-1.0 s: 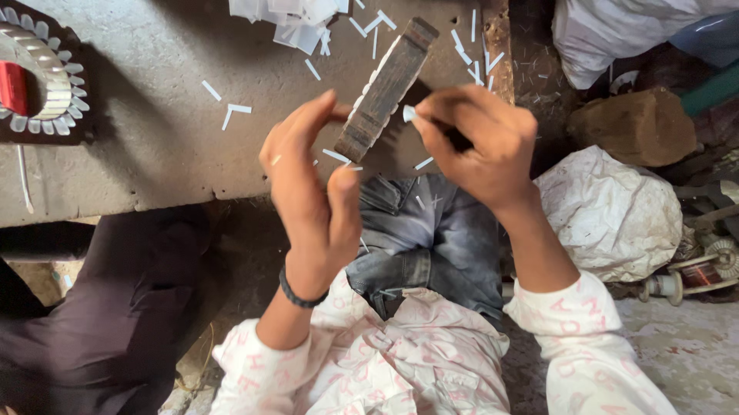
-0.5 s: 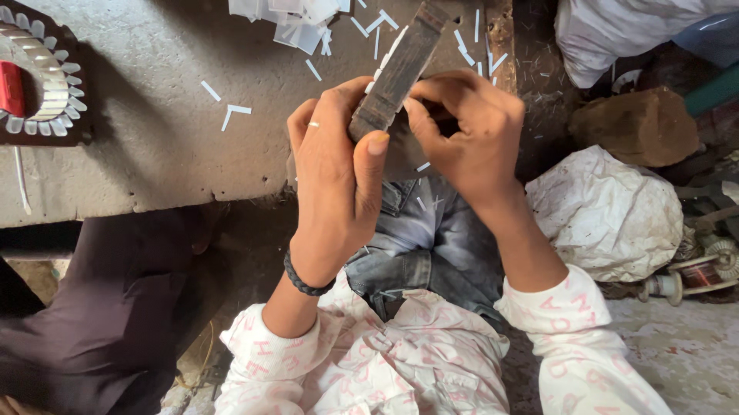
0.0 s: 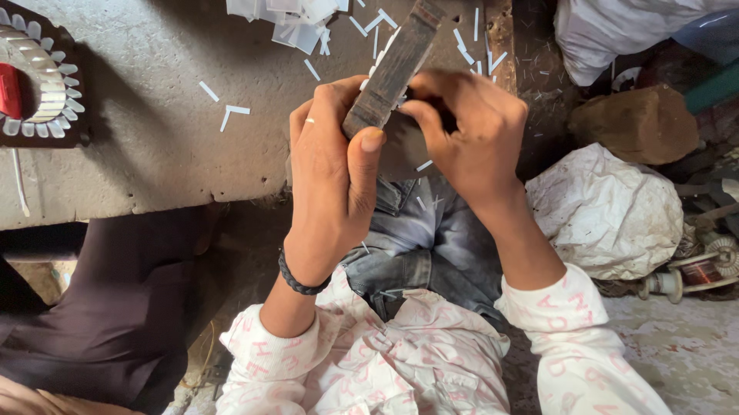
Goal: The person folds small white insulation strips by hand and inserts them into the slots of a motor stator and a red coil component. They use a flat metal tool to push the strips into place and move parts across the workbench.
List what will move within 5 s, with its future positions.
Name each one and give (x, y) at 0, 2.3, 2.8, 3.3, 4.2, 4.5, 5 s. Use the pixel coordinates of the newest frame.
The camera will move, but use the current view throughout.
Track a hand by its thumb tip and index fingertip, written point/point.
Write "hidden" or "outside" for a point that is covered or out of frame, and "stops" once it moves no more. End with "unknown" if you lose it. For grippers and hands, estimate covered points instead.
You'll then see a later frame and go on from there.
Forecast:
white insulation strip: hidden hidden hidden hidden (412, 199) (417, 214) (421, 179)
right hand: (408, 96)/(420, 84) (416, 64)/(437, 62) (414, 58)/(437, 57) (426, 59)/(446, 62) (419, 197)/(427, 188) (436, 201)/(428, 201) (425, 181)/(431, 169)

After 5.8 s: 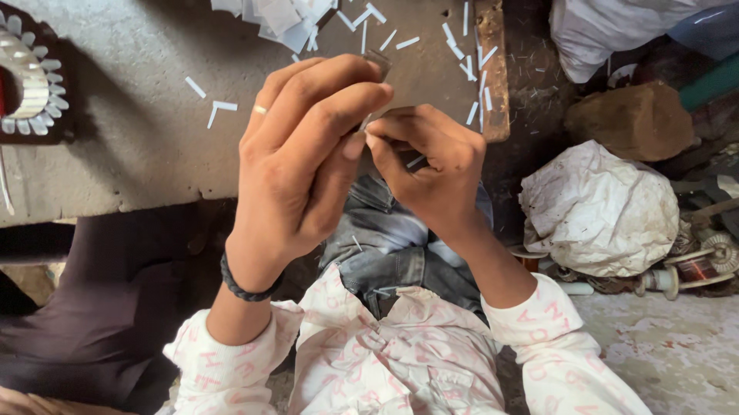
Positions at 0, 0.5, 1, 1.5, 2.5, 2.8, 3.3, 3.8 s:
grey laminated motor stator: (364, 92) (350, 104) (356, 100) (384, 63) (381, 91) stops
left hand: (354, 126)/(371, 90) (351, 136)/(281, 40) (358, 120)/(297, 17) (429, 40)/outside (263, 38)/(267, 13) (272, 85)/(296, 41) (246, 92)/(274, 47) (248, 101)/(270, 55)
right hand: (374, 132)/(374, 122) (371, 140)/(381, 122) (358, 123)/(396, 94) (386, 106)/(409, 96) (389, 105)/(405, 98) (388, 106)/(403, 99) stops

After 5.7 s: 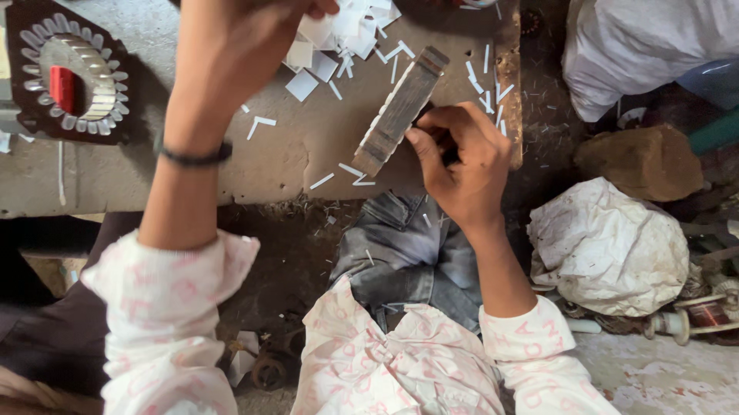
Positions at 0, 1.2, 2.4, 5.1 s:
white insulation strip: hidden (425, 221) (424, 168) hidden
right hand: (412, 126)/(426, 124) (439, 207)/(435, 207) (434, 170)/(440, 162) (452, 111)/(467, 114)

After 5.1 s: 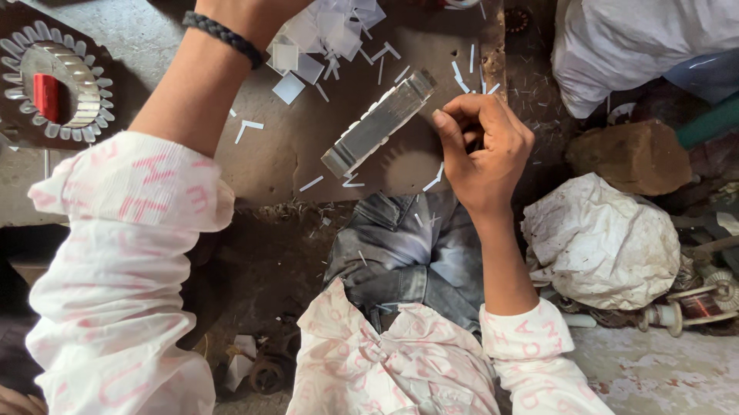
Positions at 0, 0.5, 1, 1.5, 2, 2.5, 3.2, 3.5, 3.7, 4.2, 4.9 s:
grey laminated motor stator: (378, 124) (378, 124) (378, 124) (378, 124) (378, 124) (378, 124) (360, 123) (354, 125) (356, 121) stops
white insulation strip: hidden hidden hidden (414, 210) (419, 227) (423, 212) (375, 159) (370, 149) (378, 154) hidden hidden
right hand: (437, 109)/(452, 113) (433, 106)/(448, 112) (447, 109)/(458, 106) (416, 210)/(430, 188) (433, 214)/(432, 213) (432, 211)/(438, 198) (383, 163)/(390, 157) (377, 151)/(381, 143) (371, 158)/(379, 145) (371, 145)/(397, 133) (374, 140)/(398, 132)

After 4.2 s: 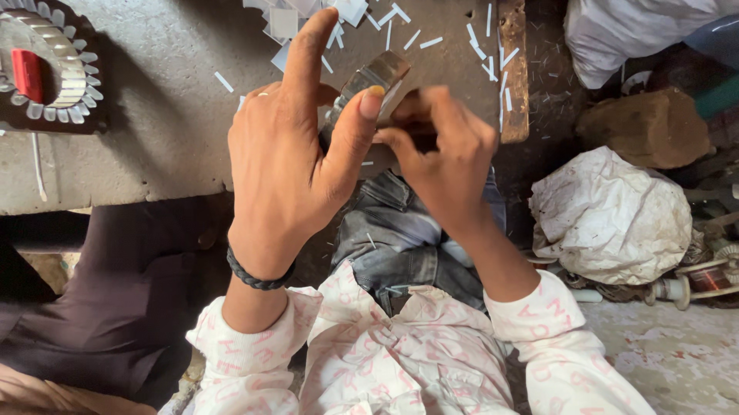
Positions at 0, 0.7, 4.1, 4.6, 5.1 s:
blue-handled metal scissors: hidden hidden outside (504, 26) (505, 27)
left hand: (378, 95)/(322, 19) (361, 94)/(269, 6) outside unknown
right hand: (377, 122)/(405, 109) (380, 118)/(407, 108) (569, 11)/outside (482, 54)/(514, 31) (502, 67)/(519, 56)

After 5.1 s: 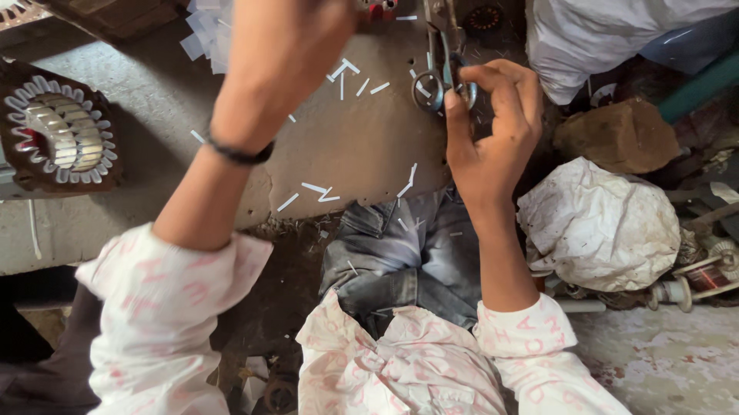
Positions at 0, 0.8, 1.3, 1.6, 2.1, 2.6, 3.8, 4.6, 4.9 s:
red stator core with bolts: (367, 12) (314, 149) (308, 156) stops
white insulation strip: hidden hidden (355, 95) (359, 105) (367, 122) (390, 220) (325, 173) hidden hidden
left hand: outside/(331, 8) (308, 149)/(319, 145) (264, 146)/(225, 108) (226, 266)/(163, 259) (387, 242)/(377, 219) (387, 231)/(379, 221) (282, 211)/(292, 181) (286, 206)/(303, 173) (280, 210)/(299, 167)
right hand: (452, 95)/(466, 85) (353, 83)/(326, 66) (377, 127)/(370, 107) (372, 117)/(361, 97) (369, 109)/(375, 99) (399, 207)/(405, 202) (333, 171)/(333, 162) (332, 163)/(342, 151) (322, 145)/(359, 119)

